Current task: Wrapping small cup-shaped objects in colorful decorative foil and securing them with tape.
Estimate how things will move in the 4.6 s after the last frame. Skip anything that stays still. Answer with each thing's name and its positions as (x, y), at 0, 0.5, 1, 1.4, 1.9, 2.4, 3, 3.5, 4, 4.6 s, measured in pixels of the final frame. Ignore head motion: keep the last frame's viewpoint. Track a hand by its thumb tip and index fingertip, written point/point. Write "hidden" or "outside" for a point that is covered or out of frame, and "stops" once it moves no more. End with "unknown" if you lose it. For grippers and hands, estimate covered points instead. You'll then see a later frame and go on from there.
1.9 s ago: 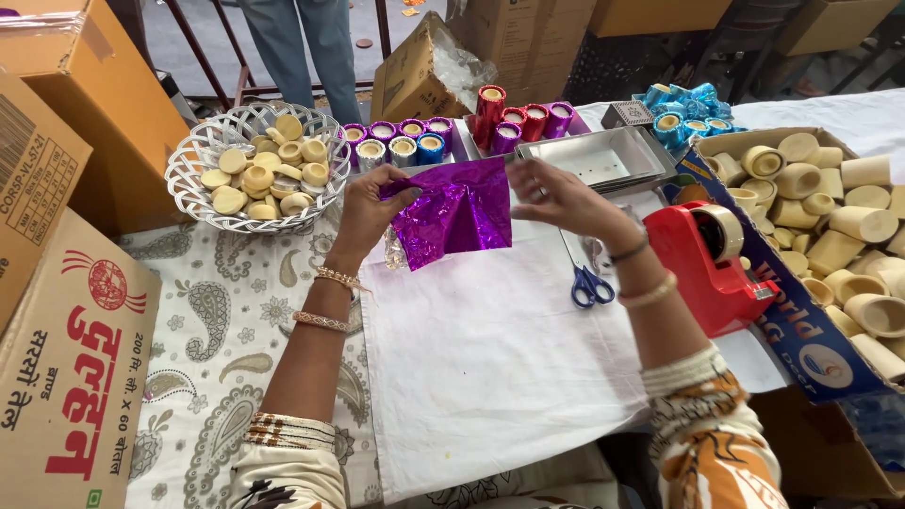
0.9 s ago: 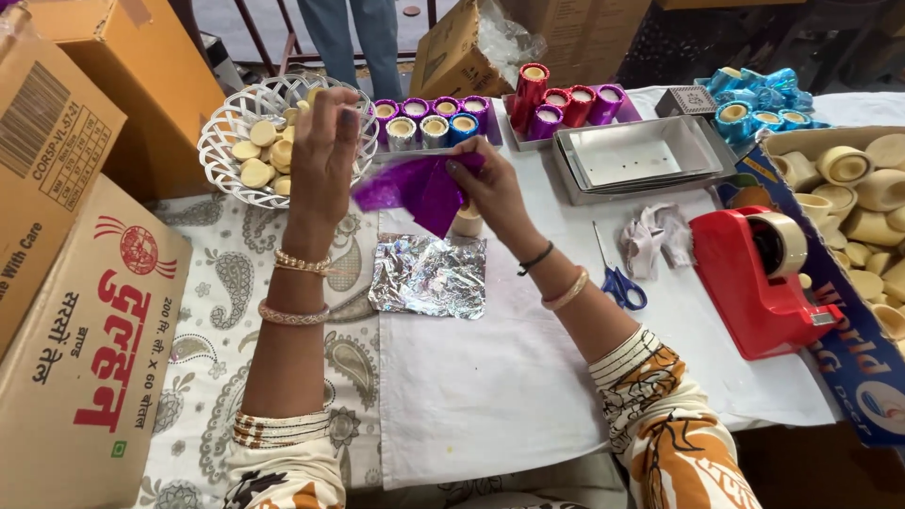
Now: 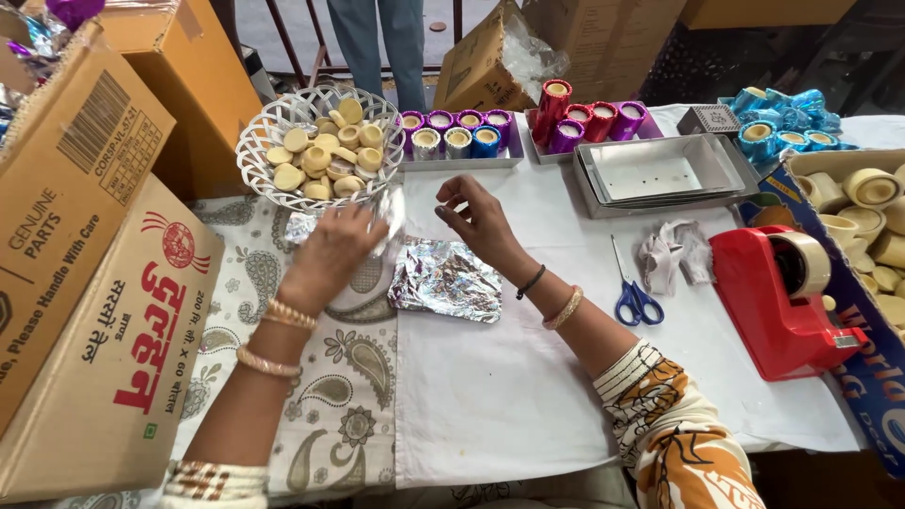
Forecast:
purple and silver foil sheet: (353, 222) (311, 234) (297, 232) (308, 231) (303, 237) stops
purple and silver foil sheet: (445, 280) (445, 280) (445, 280) (445, 280) (445, 280) (514, 269) (504, 277) (496, 271) (500, 223) (501, 259)
small wooden cup: (489, 224) (489, 224) (489, 224) (489, 224) (489, 224) (458, 204) (529, 210) (544, 210) stops
left hand: (351, 231)/(376, 216) (374, 259)/(347, 243) (363, 247)/(310, 220) (363, 248)/(320, 221) (466, 246)/(464, 205) (468, 212)/(447, 191) (492, 256)/(475, 217) (482, 246)/(481, 225) (469, 208)/(469, 178) (455, 251)/(464, 248)
right hand: (437, 209)/(444, 199) (366, 197)/(358, 178) (365, 190)/(360, 181) (387, 188)/(386, 172) (496, 266)/(509, 245) (522, 224)/(528, 206) (508, 227)/(528, 191) (516, 208)/(534, 187) (521, 206)/(527, 197) (531, 294)/(507, 269)

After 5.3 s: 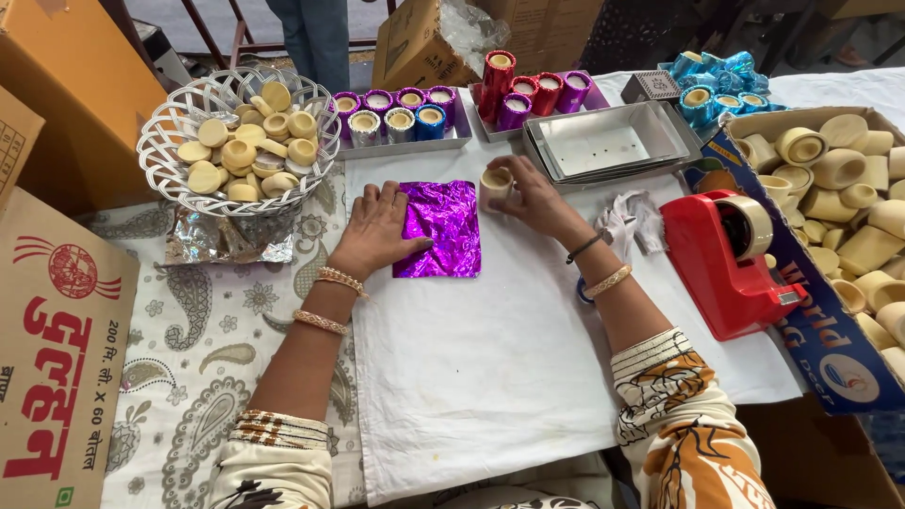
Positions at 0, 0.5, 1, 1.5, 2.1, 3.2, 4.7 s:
purple and silver foil sheet: (437, 229) (438, 228) (438, 225) (436, 203) (436, 205) (434, 209) (448, 209)
small wooden cup: (496, 185) (441, 215) (436, 220) (432, 218) (428, 216) hidden hidden
left hand: (427, 248)/(403, 197) (430, 245)/(398, 194) (431, 273)/(413, 208) (418, 237)/(413, 232) (432, 234)/(418, 207) (419, 207)/(415, 197) (433, 231)/(432, 220)
right hand: (487, 206)/(489, 170) (443, 237)/(442, 203) (447, 238)/(433, 207) (444, 268)/(435, 212) (444, 223)/(438, 206) (446, 213)/(444, 206) (474, 191)/(468, 177)

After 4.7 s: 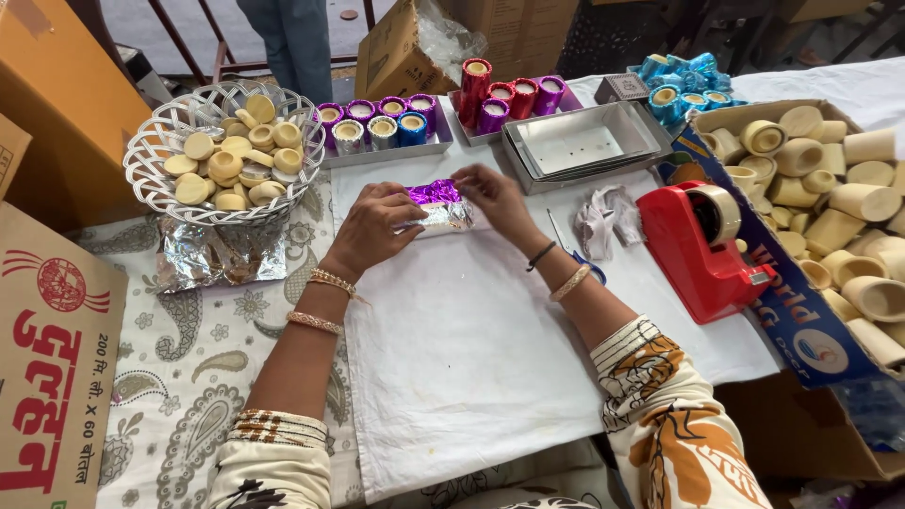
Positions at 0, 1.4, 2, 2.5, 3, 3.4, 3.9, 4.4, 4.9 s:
left hand: (423, 229)/(422, 218) (421, 221)/(427, 208) (421, 220)/(426, 208) (422, 221)/(427, 209) (421, 221)/(424, 210) (424, 214)/(426, 208) (426, 217)/(419, 191) (426, 217)/(420, 193) (425, 218)/(420, 199)
right hand: (461, 189)/(455, 177) (759, 252)/(764, 253) (770, 264)/(792, 257) (768, 277)/(767, 278) (684, 282)/(683, 279) (453, 209)/(459, 204) (430, 207)/(439, 199) stops

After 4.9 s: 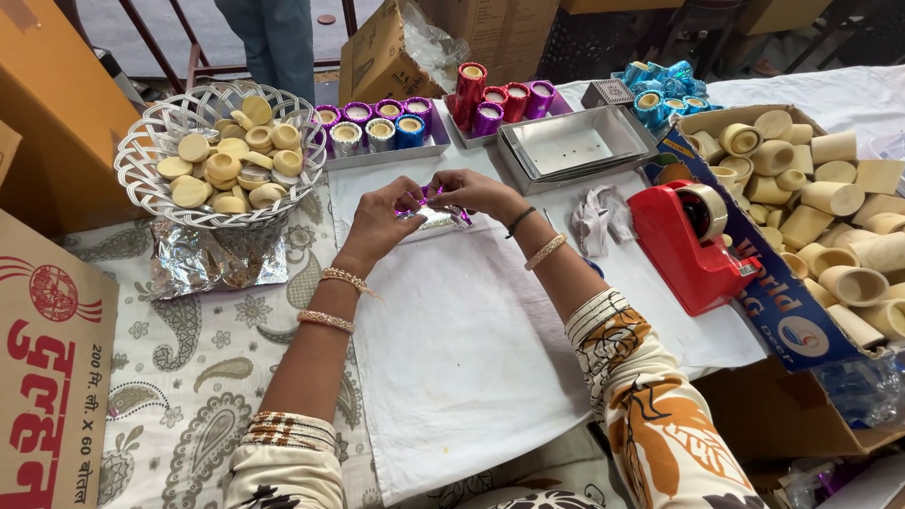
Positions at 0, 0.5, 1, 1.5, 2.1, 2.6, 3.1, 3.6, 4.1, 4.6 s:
left hand: (424, 219)/(419, 200) (423, 218)/(431, 208) (427, 220)/(429, 210) (428, 230)/(422, 215) (429, 224)/(420, 214) (428, 222)/(420, 212) (429, 221)/(421, 212) (426, 219)/(420, 213) (395, 213)/(399, 194) (407, 211)/(408, 195)
right hand: (429, 204)/(434, 200) (463, 160)/(463, 163) (435, 190)/(429, 177) (436, 199)/(433, 195) (442, 208)/(439, 206) (449, 211)/(442, 208) (456, 212)/(456, 207) (429, 214)/(427, 200) (436, 220)/(428, 208) (433, 218)/(425, 208)

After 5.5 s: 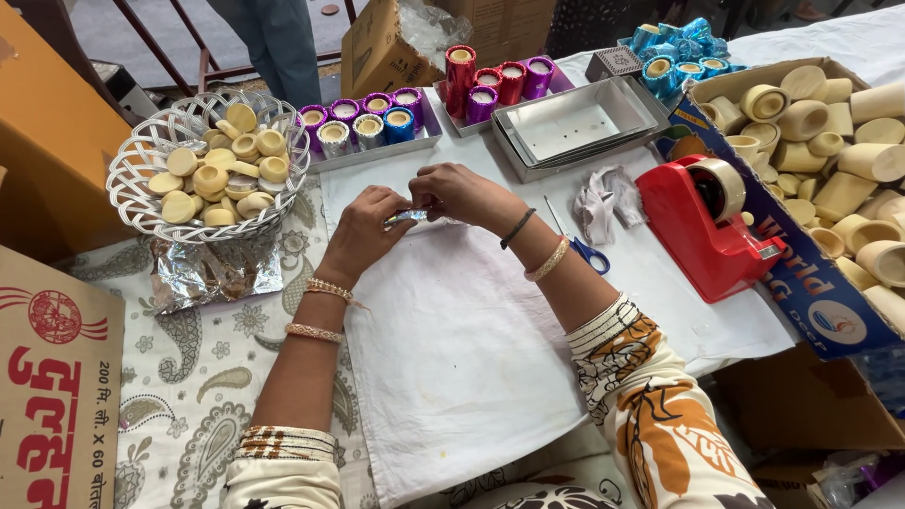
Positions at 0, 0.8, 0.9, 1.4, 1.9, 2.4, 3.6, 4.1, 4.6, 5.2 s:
purple and silver foil sheet: (416, 216) (434, 213) (434, 213) (434, 204) (430, 206) stops
right hand: (424, 216)/(422, 205) (475, 209)/(477, 202) (499, 203)/(503, 198) (787, 231)/(800, 227) (754, 223)/(769, 222) (775, 214)/(772, 214) (772, 244)/(784, 245) (753, 273)/(756, 275) (494, 215)/(494, 208) (428, 188)/(429, 189)

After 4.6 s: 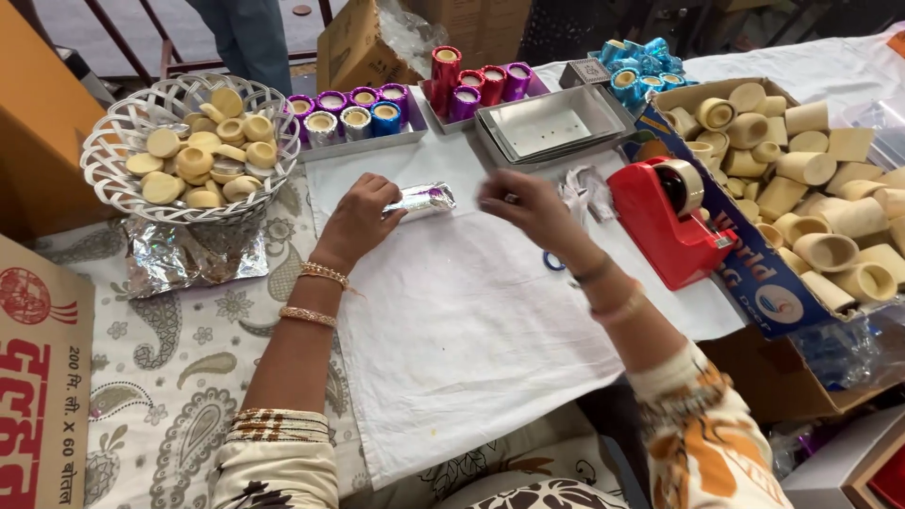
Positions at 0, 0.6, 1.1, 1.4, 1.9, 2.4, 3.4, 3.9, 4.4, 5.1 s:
purple and silver foil sheet: (419, 201) (417, 203) (414, 205) (417, 203) (423, 201) (418, 192) (403, 195) (405, 202) stops
left hand: (405, 214)/(398, 200) (409, 214)/(400, 198) (408, 215)/(401, 199) (409, 214)/(402, 200) (409, 214)/(406, 190) (407, 212)/(401, 183) (396, 193)/(386, 180) (399, 192)/(387, 190) (396, 189)/(377, 190) (390, 192)/(385, 191)
right hand: (481, 205)/(481, 200) (414, 180)/(414, 182) (410, 190)/(416, 185) (412, 191)/(422, 171) (436, 169)/(431, 170) (444, 172)/(446, 180) (411, 204)/(407, 160) (414, 199)/(414, 171) (410, 195)/(412, 168) (397, 195)/(398, 176)

